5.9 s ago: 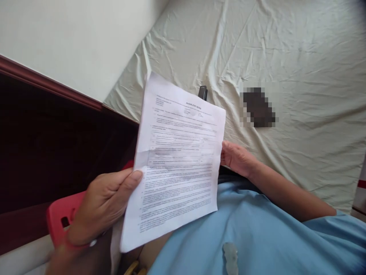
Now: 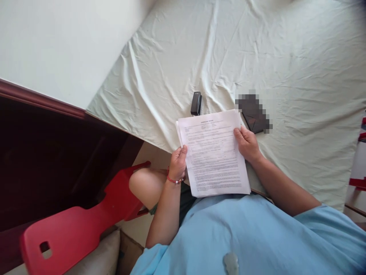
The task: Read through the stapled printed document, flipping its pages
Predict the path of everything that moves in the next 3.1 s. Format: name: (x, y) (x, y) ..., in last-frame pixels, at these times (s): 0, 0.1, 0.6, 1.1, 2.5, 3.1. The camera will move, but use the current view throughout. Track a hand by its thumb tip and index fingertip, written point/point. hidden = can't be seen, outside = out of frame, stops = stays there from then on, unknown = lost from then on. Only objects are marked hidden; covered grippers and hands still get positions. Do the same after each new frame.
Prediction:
stapled white printed document: (214, 154) (213, 153) (214, 151) (213, 152) (213, 152) (210, 147)
left hand: (186, 145)/(193, 145) (185, 144)/(192, 142) (188, 144)/(194, 139) (189, 144)/(194, 140) (187, 143)/(192, 140) (189, 151)/(193, 158)

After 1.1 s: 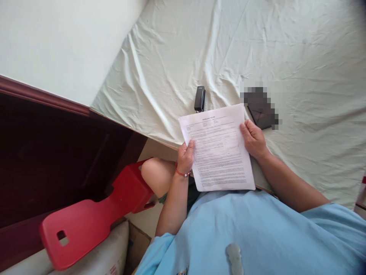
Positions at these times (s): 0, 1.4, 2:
left hand: (192, 141)/(198, 136) (191, 139)/(196, 137) (193, 148)/(196, 155)

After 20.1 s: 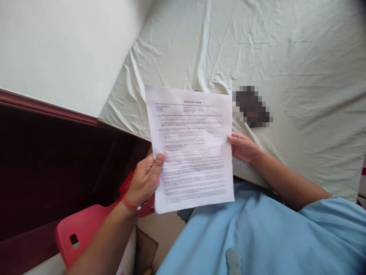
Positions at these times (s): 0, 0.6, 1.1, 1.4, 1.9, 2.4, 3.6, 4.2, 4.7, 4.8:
stapled white printed document: (193, 149) (205, 155) (210, 153) (212, 156) (216, 151) (215, 145) (215, 149) (205, 152) (211, 153) (212, 147)
left hand: (165, 155)/(174, 151) (188, 154)/(188, 146) (192, 148)/(195, 143) (190, 145)/(196, 147) (194, 138)/(197, 138) (195, 132)/(196, 135) (195, 135)/(196, 137) (181, 152)/(183, 148) (187, 146)/(190, 145) (189, 145)/(191, 144)
right hand: (225, 137)/(213, 136) (220, 145)/(215, 145) (221, 139)/(218, 139) (221, 135)/(220, 139) (226, 126)/(226, 130) (231, 122)/(229, 123) (204, 119)/(193, 110) (225, 135)/(223, 129) (230, 133)/(237, 141) (233, 133)/(242, 140)

